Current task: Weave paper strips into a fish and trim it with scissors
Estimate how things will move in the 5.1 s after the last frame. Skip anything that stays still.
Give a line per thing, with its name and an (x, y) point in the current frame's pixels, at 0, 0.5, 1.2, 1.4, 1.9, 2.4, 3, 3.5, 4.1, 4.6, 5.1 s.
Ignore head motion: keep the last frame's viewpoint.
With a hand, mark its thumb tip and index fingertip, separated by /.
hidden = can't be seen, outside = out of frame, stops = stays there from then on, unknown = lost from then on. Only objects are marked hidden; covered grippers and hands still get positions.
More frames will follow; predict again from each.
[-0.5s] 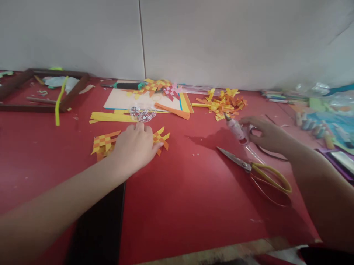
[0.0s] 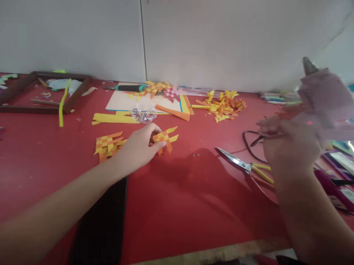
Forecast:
orange and yellow woven paper fish: (165, 138) (177, 167) (178, 170) (176, 169) (175, 171) (174, 170) (174, 161) (174, 163) (177, 165) (184, 173) (184, 174)
pink hot glue gun: hidden hidden (219, 175) (219, 174) (213, 174) (213, 174) (224, 155) (218, 138) stops
tiny googly eye: (199, 155) (199, 155) (199, 155) (199, 155) (199, 155) (199, 155) (199, 155) hidden hidden (191, 162) (186, 165)
left hand: (168, 142)/(160, 139) (179, 161)/(175, 158) (176, 160)/(173, 154) (174, 159)/(172, 154) (174, 159)/(172, 154) (173, 159)/(171, 153) (172, 155)/(167, 150) (175, 157)/(169, 154) (176, 159)/(173, 156) (184, 170)/(183, 166) (184, 172)/(184, 166)

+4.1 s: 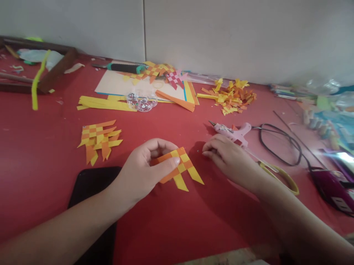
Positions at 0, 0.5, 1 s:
orange and yellow woven paper fish: (180, 163) (189, 173) (188, 173)
left hand: (180, 156)/(175, 152) (189, 169)/(187, 165) (189, 171)/(189, 165)
right hand: (207, 149)/(206, 154) (203, 159)/(202, 164) (198, 162)/(197, 166)

